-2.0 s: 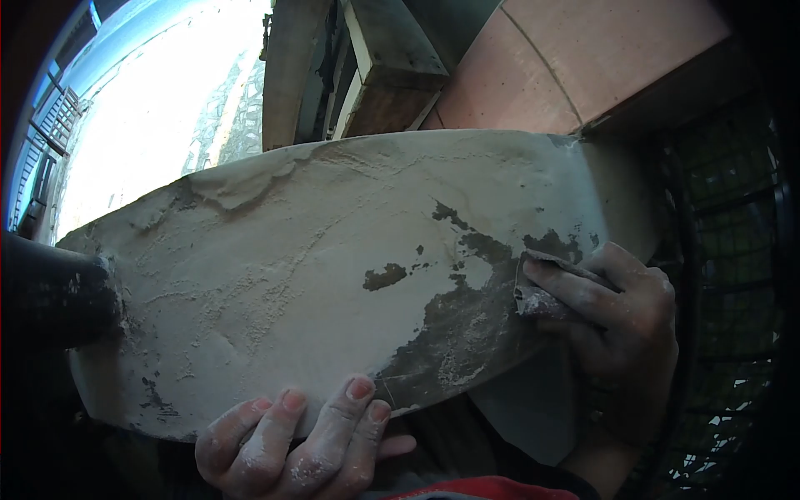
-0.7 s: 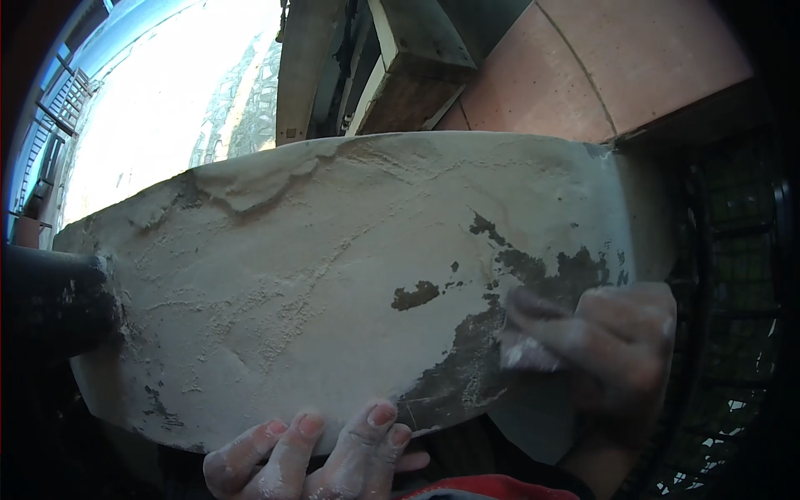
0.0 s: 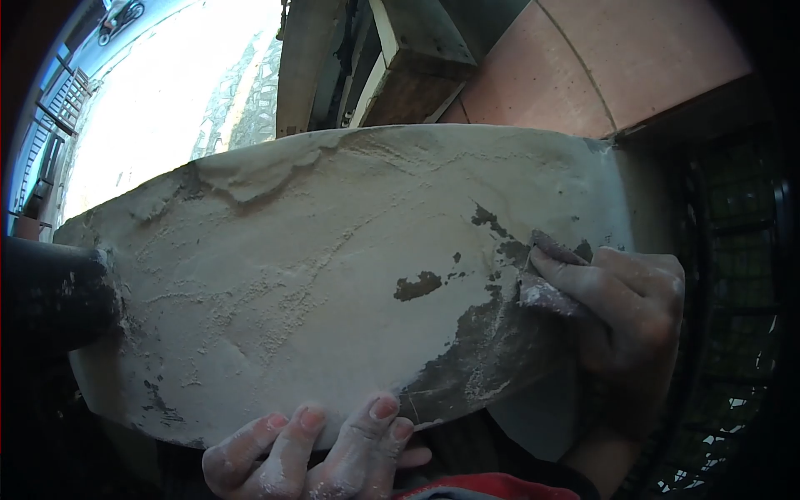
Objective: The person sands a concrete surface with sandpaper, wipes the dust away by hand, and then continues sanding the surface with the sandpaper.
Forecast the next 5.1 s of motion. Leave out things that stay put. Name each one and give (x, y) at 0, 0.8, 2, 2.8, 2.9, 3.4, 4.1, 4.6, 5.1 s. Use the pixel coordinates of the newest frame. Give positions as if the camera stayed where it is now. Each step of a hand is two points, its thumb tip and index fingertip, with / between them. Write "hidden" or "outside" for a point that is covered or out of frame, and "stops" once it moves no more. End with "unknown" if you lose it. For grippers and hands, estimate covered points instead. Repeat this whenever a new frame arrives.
folded piece of sandpaper: (550, 275) (513, 341) (518, 333) (540, 250) (508, 341) (501, 336) (531, 269) (573, 233) (648, 200)
left hand: (417, 450)/(397, 420) (419, 450)/(374, 430) (408, 447)/(391, 416) (419, 457)/(396, 427) (416, 451)/(394, 423) (417, 451)/(393, 418) (416, 458)/(395, 427) (417, 460)/(398, 423) (437, 452)/(318, 292)
right hand: (538, 302)/(541, 285) (546, 326)/(540, 310) (520, 316)/(528, 300) (507, 299)/(514, 298) (519, 286)/(529, 283) (500, 350)/(500, 331) (513, 301)/(516, 277) (560, 270)/(555, 243) (643, 205)/(632, 184)

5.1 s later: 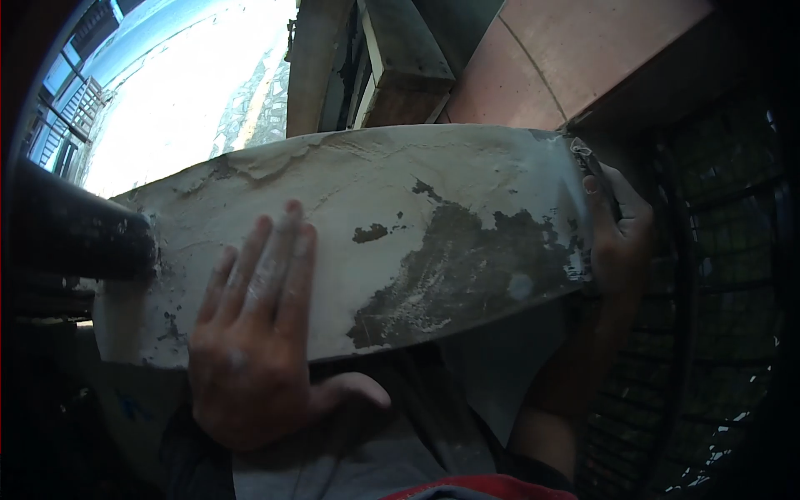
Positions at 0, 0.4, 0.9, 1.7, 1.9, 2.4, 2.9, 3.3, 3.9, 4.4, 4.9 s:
folded piece of sandpaper: (594, 175) (707, 222) (696, 228) (680, 227) (675, 233) (677, 232) (675, 231) (671, 227) (577, 395) (593, 239) (601, 242)
left hand: (391, 384)/(301, 234) (612, 334)/(593, 231) (589, 272)/(536, 191) (560, 308)/(536, 206) (304, 282)/(213, 191) (418, 222)/(337, 174) (415, 372)/(358, 221) (136, 373)/(111, 365) (395, 441)/(368, 416) (384, 334)/(381, 328) (394, 339)/(397, 334)
right hand: (587, 179)/(579, 164) (687, 218)/(659, 206) (692, 224)/(691, 199) (702, 249)/(706, 213) (697, 255)/(701, 211) (702, 255)/(705, 217) (696, 251)/(703, 217) (693, 246)/(696, 210) (587, 406)/(615, 375) (586, 268)/(593, 212) (578, 271)/(587, 217)

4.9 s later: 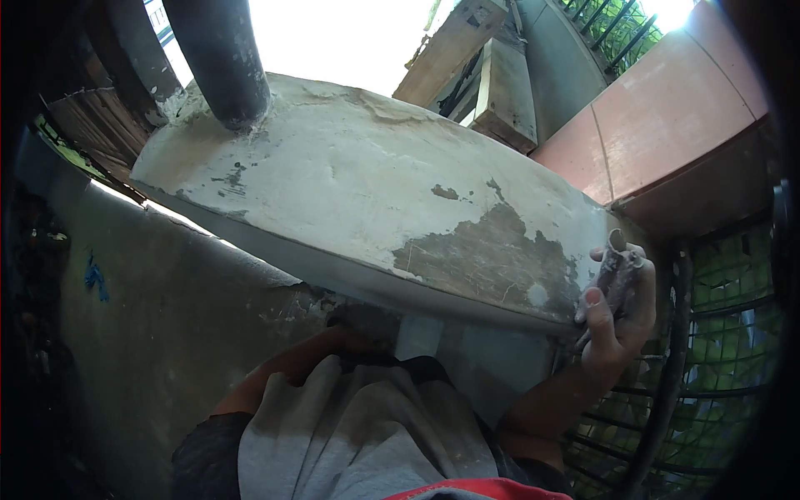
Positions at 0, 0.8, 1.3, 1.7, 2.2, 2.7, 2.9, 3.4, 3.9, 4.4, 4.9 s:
folded piece of sandpaper: (614, 275) (591, 266) (534, 286) (488, 289) (430, 290) (420, 283) (426, 287) (441, 284) (447, 286) (457, 283) (452, 270)
left hand: (375, 351)/(379, 349) (312, 319)/(312, 311) (214, 258)/(213, 246) (189, 227)/(167, 194) (181, 218)/(158, 192) (180, 222)/(159, 208) (179, 225)/(154, 203) (180, 226)/(155, 198) (180, 226)/(157, 197) (186, 234)/(169, 206) (181, 232)/(162, 203)
right hand: (590, 291)/(608, 255) (571, 286)/(582, 259) (525, 304)/(541, 281) (491, 325)/(488, 288) (424, 307)/(429, 287) (412, 311)/(413, 286) (432, 310)/(429, 291) (430, 314)/(428, 283) (435, 309)/(438, 282) (428, 297)/(444, 286) (418, 287)/(436, 279)

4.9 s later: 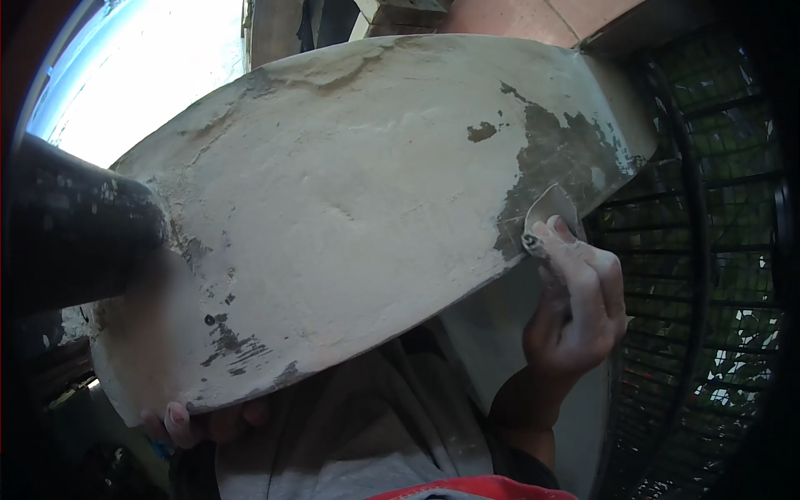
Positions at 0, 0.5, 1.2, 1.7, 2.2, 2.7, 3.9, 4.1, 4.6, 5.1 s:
folded piece of sandpaper: (550, 220) (525, 247) (522, 252) (545, 209) (524, 250) (550, 253) (587, 251) (572, 231) (555, 245) (586, 244)
left hand: (208, 397)/(169, 402) (206, 395)/(166, 400) (209, 396)/(170, 403) (209, 397)/(170, 405) (204, 394)/(166, 402) (223, 389)/(185, 403) (228, 383)/(189, 407) (237, 386)/(191, 391) (226, 379)/(197, 411) (226, 366)/(204, 400)
right hand: (535, 264)/(533, 238) (519, 281)/(518, 252) (474, 325)/(471, 298) (525, 267)/(504, 238) (526, 278)/(518, 257) (521, 283)/(531, 257) (554, 278)/(587, 249) (540, 258)/(551, 246) (527, 265)/(536, 272) (553, 265)/(567, 255)

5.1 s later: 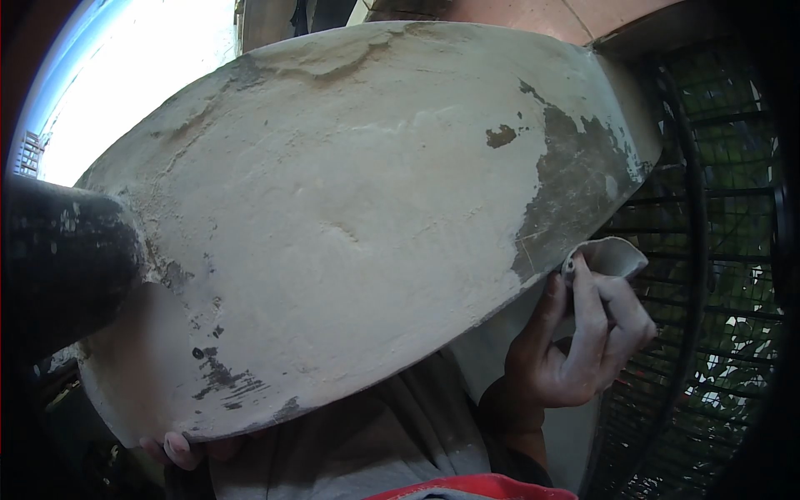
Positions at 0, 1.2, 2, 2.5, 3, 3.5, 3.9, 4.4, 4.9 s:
folded piece of sandpaper: (600, 260) (574, 243) (573, 267) (575, 276) (564, 266) (570, 269) (594, 262) (570, 280) (584, 272)
left hand: (218, 378)/(198, 421) (218, 385)/(189, 432) (195, 383)/(159, 401) (212, 393)/(175, 426) (202, 380)/(172, 404) (205, 380)/(185, 413) (210, 389)/(164, 422) (191, 391)/(156, 411) (195, 380)/(165, 399)
right hand: (564, 280)/(580, 271) (532, 277)/(536, 261) (525, 308)/(523, 285) (514, 301)/(516, 286) (513, 306)/(510, 296) (520, 299)/(515, 283) (552, 284)/(552, 264) (511, 292)/(514, 284) (497, 309)/(522, 286)

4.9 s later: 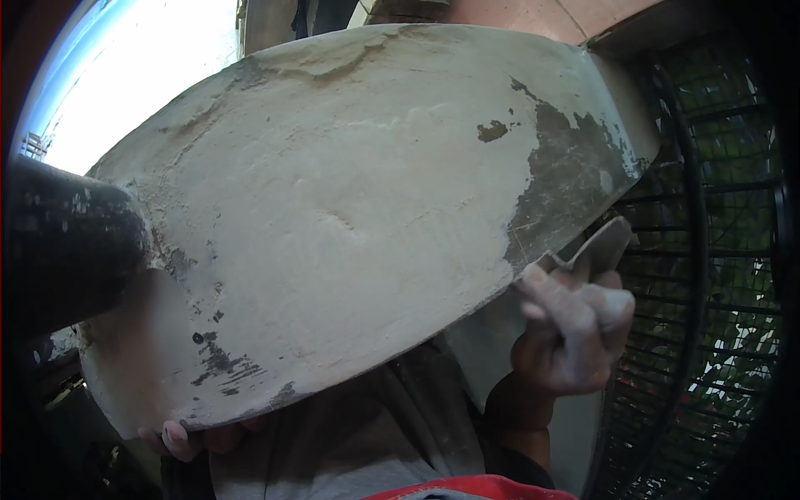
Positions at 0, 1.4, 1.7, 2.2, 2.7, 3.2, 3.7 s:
folded piece of sandpaper: (580, 260) (564, 273) (575, 249) (583, 239) (583, 244) (563, 262) (509, 320)
left hand: (197, 376)/(166, 392) (220, 379)/(185, 412) (201, 391)/(169, 407) (183, 387)/(162, 400) (219, 384)/(182, 418) (214, 381)/(177, 403) (210, 386)/(167, 397)
right hand: (496, 299)/(519, 274) (513, 286)/(522, 269) (516, 282)/(525, 263) (517, 287)/(526, 266) (514, 293)/(519, 275) (513, 286)/(528, 266) (456, 356)/(458, 369)

